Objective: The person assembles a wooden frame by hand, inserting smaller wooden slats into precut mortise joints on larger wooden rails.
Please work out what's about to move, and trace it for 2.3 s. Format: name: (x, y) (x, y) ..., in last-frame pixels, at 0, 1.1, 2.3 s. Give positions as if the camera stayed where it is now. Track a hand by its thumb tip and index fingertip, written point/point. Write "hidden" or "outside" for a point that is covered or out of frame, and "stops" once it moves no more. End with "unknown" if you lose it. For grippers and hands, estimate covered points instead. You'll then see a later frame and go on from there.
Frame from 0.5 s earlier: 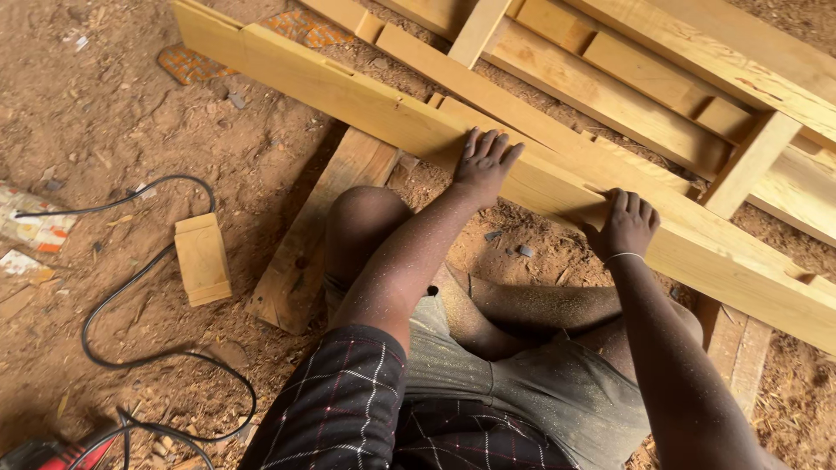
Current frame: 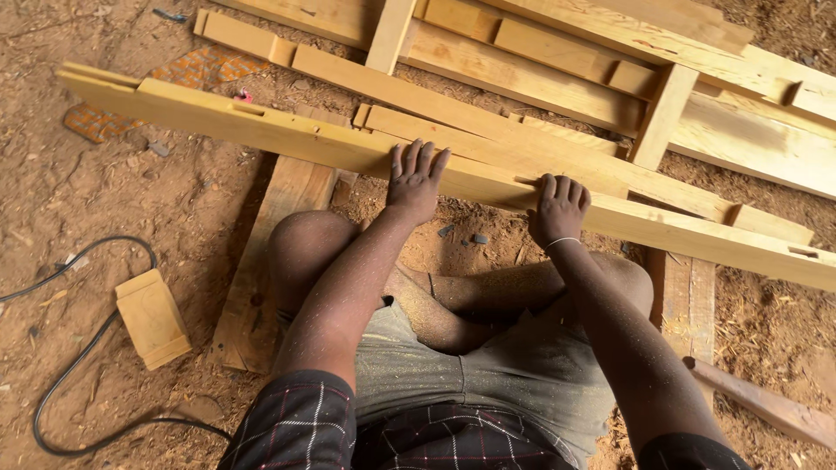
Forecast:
long mortised wooden rail: (464, 176) (505, 182) (496, 177)
left hand: (425, 186)/(444, 144) (420, 182)/(446, 143) (430, 154)/(440, 135)
right hand: (531, 212)/(547, 179) (532, 216)/(557, 172) (500, 227)/(505, 232)

